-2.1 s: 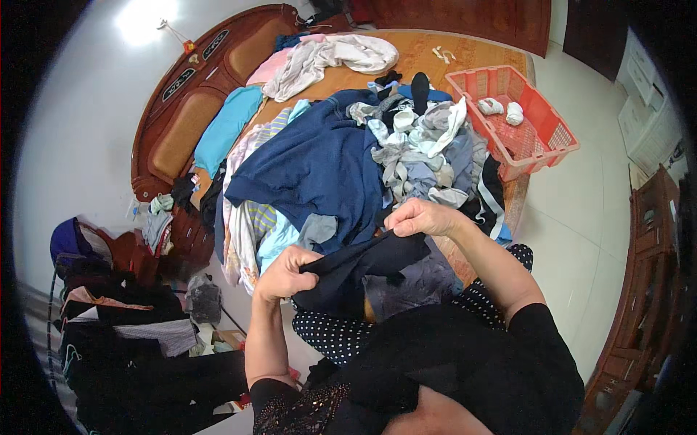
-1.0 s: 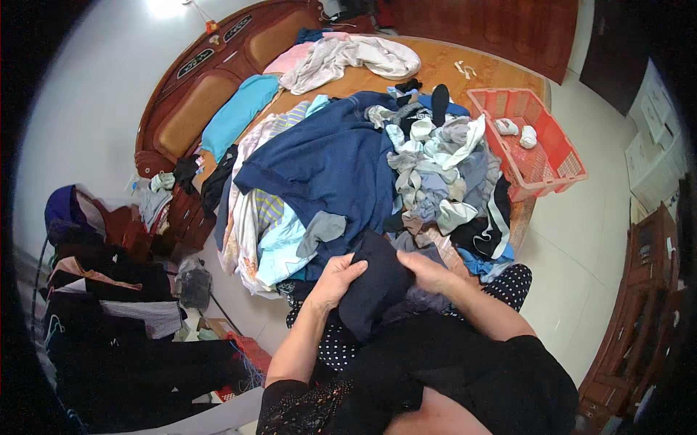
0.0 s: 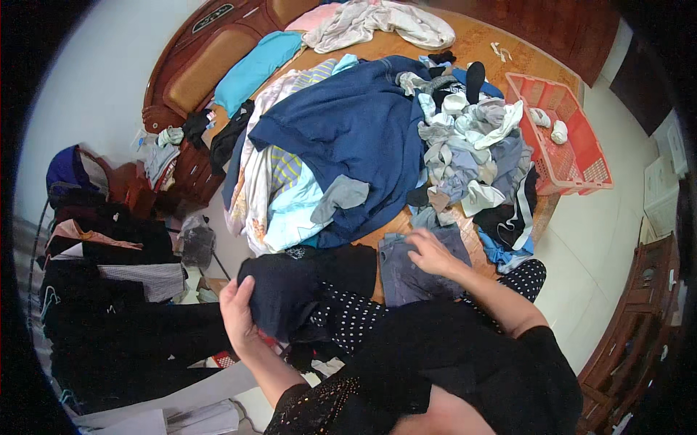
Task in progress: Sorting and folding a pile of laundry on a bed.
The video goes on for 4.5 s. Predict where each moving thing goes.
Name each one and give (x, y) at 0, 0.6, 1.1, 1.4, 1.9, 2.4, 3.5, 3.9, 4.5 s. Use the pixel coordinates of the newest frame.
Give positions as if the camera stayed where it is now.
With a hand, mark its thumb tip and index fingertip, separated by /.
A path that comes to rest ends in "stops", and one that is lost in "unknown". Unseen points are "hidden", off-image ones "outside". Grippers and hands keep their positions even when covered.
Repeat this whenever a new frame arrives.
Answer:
dark navy underwear: (281, 294) (331, 287) (334, 326) (330, 307) (353, 268) (357, 272) (327, 264) stops
grey sock: (341, 197) (352, 197) (427, 261) (443, 254) (439, 259) (434, 262) (454, 240) (436, 243) (429, 246)
left hand: (257, 277)/(261, 272) (337, 270)/(322, 255) (354, 294)/(354, 293) (323, 275)/(336, 277) (383, 293)/(372, 284) (365, 270)/(342, 251) (406, 241)/(419, 254) (410, 226)/(416, 211) (408, 230)/(407, 217)
right hand: (415, 251)/(412, 242) (380, 218)/(377, 204) (457, 268)/(453, 272) (475, 254)/(470, 259) (452, 268)/(456, 255) (457, 269)/(454, 259) (473, 234)/(461, 226) (458, 242)/(441, 240) (446, 252)/(432, 256)

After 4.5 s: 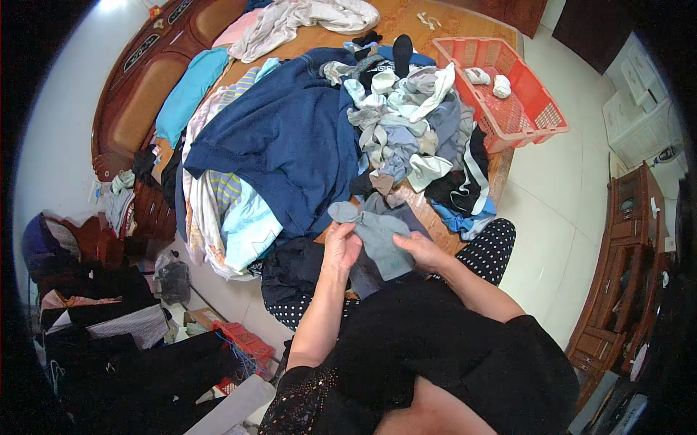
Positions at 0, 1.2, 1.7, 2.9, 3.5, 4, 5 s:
grey sock: (377, 234) (357, 267) (360, 268) (355, 245) (368, 225) (356, 227) (332, 231)
grey sock: (375, 205) (375, 205) (376, 208) (403, 153) (328, 245) (346, 260) (414, 184)
beige sock: (382, 183) (385, 184) (375, 216) stops
left hand: (355, 222)/(353, 208) (332, 249)/(334, 244) (334, 246)/(344, 239) (333, 222)/(349, 220) (329, 206)/(357, 198) (364, 219)/(381, 218) (318, 214)/(329, 213)
right hand: (399, 234)/(388, 241) (400, 187)/(396, 180) (386, 207)/(382, 203) (441, 132)/(417, 115) (376, 290)/(353, 282) (366, 245)/(351, 221) (432, 158)/(425, 154)

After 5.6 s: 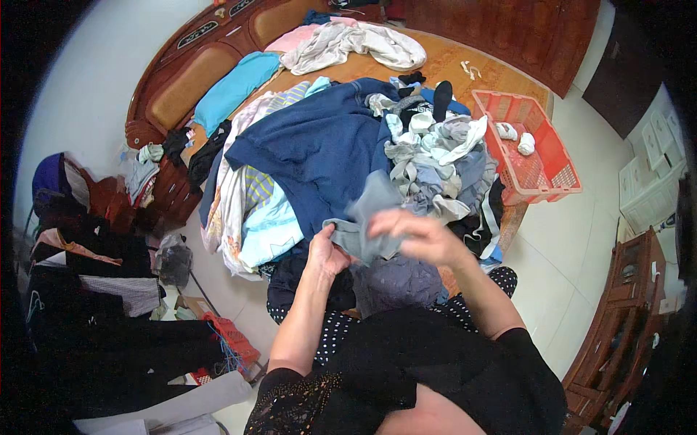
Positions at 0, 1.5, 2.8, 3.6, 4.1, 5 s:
grey sock: (351, 239) (376, 237) (400, 230) (381, 250) (389, 251) (375, 268)
grey sock: (378, 203) (388, 241) (405, 223) (385, 251) (392, 252) (375, 268)
left hand: (333, 226)/(352, 223) (363, 232)/(366, 229) (389, 266)/(385, 259) (375, 241)/(387, 236) (376, 247)/(387, 243) (373, 268)/(371, 258)
right hand: (408, 243)/(399, 239) (375, 263)/(371, 245) (414, 240)/(405, 223) (406, 262)/(396, 246) (406, 262)/(400, 248) (389, 273)/(390, 270)

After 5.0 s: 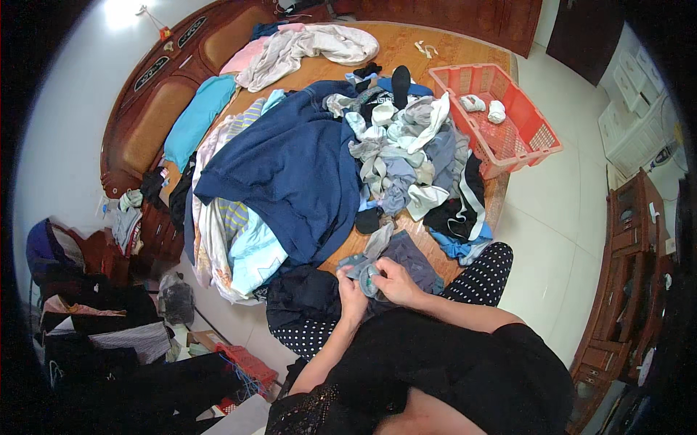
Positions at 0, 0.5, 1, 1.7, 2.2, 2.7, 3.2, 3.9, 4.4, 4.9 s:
grey sock: (363, 273) (367, 274) (371, 278) (380, 273) (387, 289) (398, 309) (387, 285) (391, 292) (380, 285) (383, 287)
grey sock: (363, 273) (367, 274) (371, 278) (380, 273) (387, 289) (398, 309) (387, 285) (391, 292) (380, 285) (383, 287)
left hand: (362, 274)/(358, 263) (375, 282)/(367, 261) (373, 281)/(372, 268) (369, 283)/(372, 264) (374, 290)/(378, 269) (381, 296)/(390, 294) (374, 284)/(376, 281) (382, 285)/(380, 275) (367, 282)/(365, 274) (369, 283)/(367, 275)
right hand: (377, 276)/(378, 273) (377, 279)/(379, 277) (378, 273)/(374, 273) (391, 251)/(393, 259) (384, 259)/(391, 272) (375, 269)/(380, 279) (386, 301)/(386, 272) (399, 273)/(398, 254) (491, 173)/(501, 161) (478, 174)/(485, 159)

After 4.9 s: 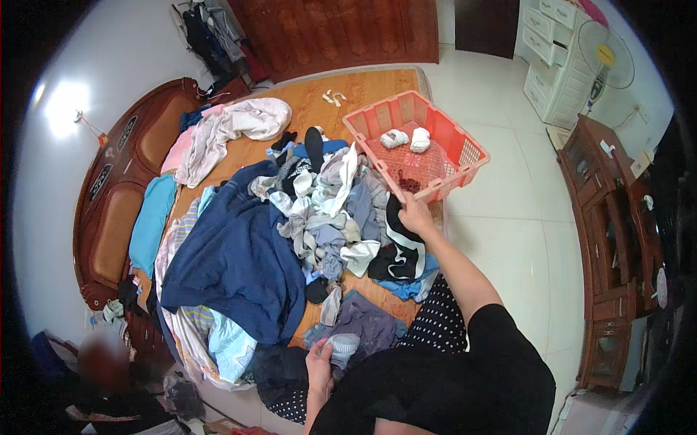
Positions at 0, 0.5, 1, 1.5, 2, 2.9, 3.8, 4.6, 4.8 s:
grey sock: (342, 348) (304, 342) (298, 322) (311, 315) stops
grey sock: (342, 348) (304, 342) (298, 322) (311, 315) stops
black underwear with grey waistband: (399, 248) (399, 248) (398, 246) (388, 240) (364, 293) (279, 256) (257, 267) (248, 294) (255, 285)
left hand: (334, 345)/(331, 338) (294, 341)/(294, 337) (282, 335)/(264, 334) (298, 336)/(295, 330) (352, 284)/(342, 259) (194, 275)/(200, 256) (180, 266)/(192, 254) (182, 264)/(186, 264) (189, 268)/(193, 271)
right hand: (409, 208)/(412, 190) (419, 212)/(424, 200) (418, 218)/(420, 218) (416, 190)/(410, 190) (357, 280)/(353, 279) (372, 164)/(361, 166) (357, 150)/(345, 149) (339, 229)/(312, 236) (340, 197)/(321, 196)

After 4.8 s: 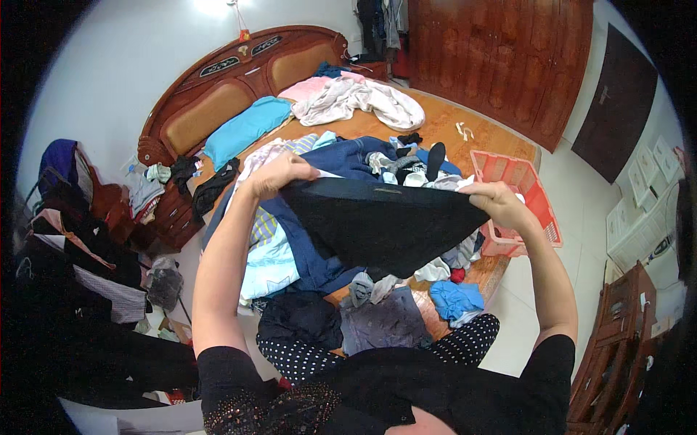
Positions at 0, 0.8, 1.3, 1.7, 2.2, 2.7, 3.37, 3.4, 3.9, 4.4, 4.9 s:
black underwear with grey waistband: (383, 221) (362, 233) (379, 198) (393, 213) (392, 223) (397, 232) (388, 276) (385, 277) (389, 266) (389, 262) (370, 272)
left hand: (315, 174)/(313, 180) (357, 188)/(349, 192) (305, 175)/(300, 176) (311, 205)/(302, 200) (313, 205)/(304, 198) (295, 212)/(292, 204) (261, 243)/(266, 238) (267, 241)/(272, 234) (366, 228)/(368, 218) (382, 233)/(386, 223) (358, 246)/(360, 236)
right hand: (475, 201)/(463, 192) (419, 193)/(425, 202) (477, 176)/(484, 181) (485, 182)/(495, 183) (492, 205)/(494, 198) (489, 215)/(488, 208) (513, 247)/(507, 242) (507, 243)/(500, 241) (410, 240)/(409, 237) (425, 266)/(429, 250) (391, 286)/(388, 268)

